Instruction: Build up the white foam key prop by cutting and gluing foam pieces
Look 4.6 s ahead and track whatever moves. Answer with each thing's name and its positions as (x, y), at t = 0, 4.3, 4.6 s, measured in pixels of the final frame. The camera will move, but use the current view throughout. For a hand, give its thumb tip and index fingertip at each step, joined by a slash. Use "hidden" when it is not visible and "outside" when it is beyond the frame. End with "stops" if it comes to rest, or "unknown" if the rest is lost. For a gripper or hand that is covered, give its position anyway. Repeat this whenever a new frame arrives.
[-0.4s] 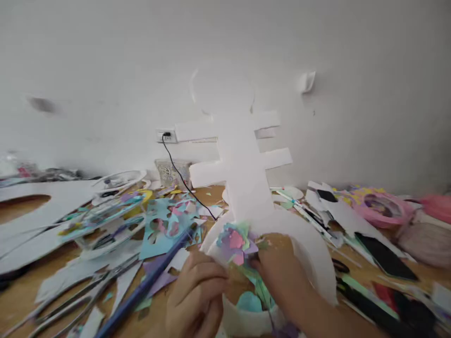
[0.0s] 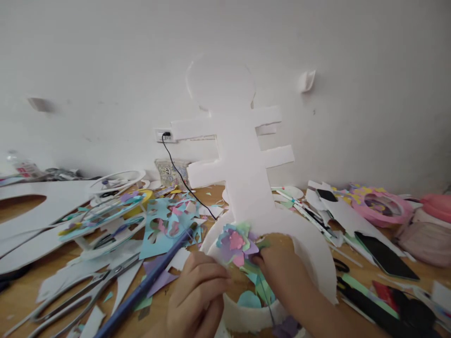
white foam key prop: (252, 211) (272, 232) (272, 232)
small green heart with purple center: hidden (206, 321) (236, 298)
left hand: (212, 281)/(233, 289) (199, 325)/(203, 312) (240, 295)/(228, 292)

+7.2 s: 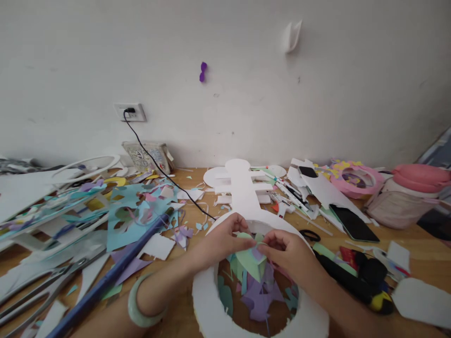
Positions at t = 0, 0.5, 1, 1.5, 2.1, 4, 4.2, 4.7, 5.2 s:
white foam key prop: (247, 211) (247, 211) (247, 211) (247, 211) (247, 211) (247, 212) (246, 205) (222, 133) (192, 134)
small green heart with purple center: (254, 249) (254, 249) (256, 252) (255, 253) (255, 253) (249, 266) (253, 262) (225, 205) (243, 182)
left hand: (255, 241)/(246, 231) (250, 251)/(245, 234) unknown
right hand: (257, 247)/(263, 251) (255, 251)/(258, 232) (255, 252)/(257, 235) (256, 255)/(257, 236) (256, 257)/(257, 236) (301, 261)/(301, 259) (304, 258)/(298, 252) (306, 226)/(314, 205) (239, 254)/(220, 256)

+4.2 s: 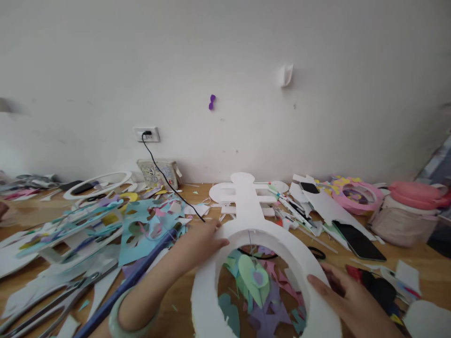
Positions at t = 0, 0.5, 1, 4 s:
white foam key prop: (250, 220) (230, 159) (206, 159) (156, 144)
small green heart with purple center: (259, 277) (233, 220) (248, 199) (228, 202)
left hand: (226, 240)/(222, 234) (190, 191)/(191, 179) (204, 213)/(193, 181) unknown
right hand: (307, 273)/(302, 268) (303, 239)/(311, 220) (246, 265)/(229, 267) (285, 242)/(287, 240)

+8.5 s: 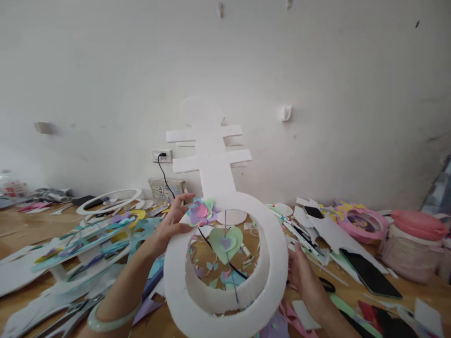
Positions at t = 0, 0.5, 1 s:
white foam key prop: (219, 192) (226, 185) (299, 159)
small green heart with purple center: (226, 242) (236, 238) (282, 215)
left hand: (190, 224)/(191, 196) (173, 196)/(193, 196) unknown
right hand: (282, 244)/(269, 257) (283, 265)/(275, 259) (304, 253)/(300, 241)

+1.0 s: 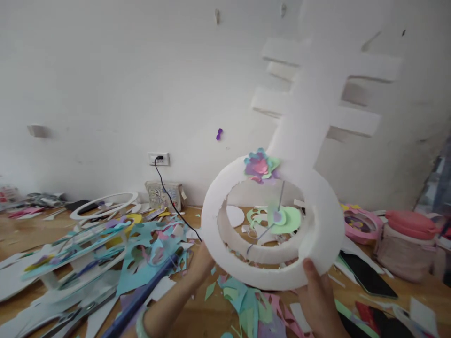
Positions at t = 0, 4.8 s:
white foam key prop: (294, 161) (266, 187)
small green heart with purple center: (278, 217) (262, 220)
right hand: (300, 255)/(296, 242) (291, 256)/(267, 254)

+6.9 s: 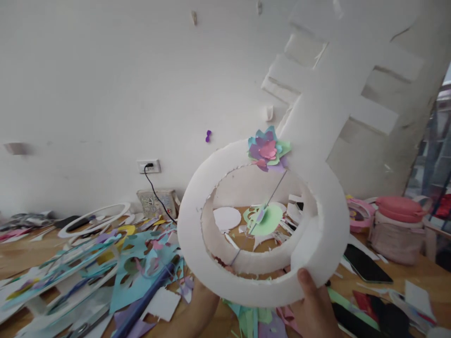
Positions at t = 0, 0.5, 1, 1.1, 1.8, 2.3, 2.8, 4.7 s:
white foam key prop: (303, 150) (280, 158) (262, 167) (248, 178) (227, 188) (209, 197) (205, 202) (205, 203)
small green heart with purple center: (261, 216) (252, 225) (255, 219) (250, 224) (237, 238) (234, 251) (226, 250) (232, 256)
right hand: (296, 263)/(291, 249) (286, 272)/(283, 258) (287, 255)/(289, 241) (282, 253)/(285, 241) (274, 266)/(277, 248) (269, 274)/(271, 250) (266, 277)/(272, 252) (267, 275)/(267, 251)

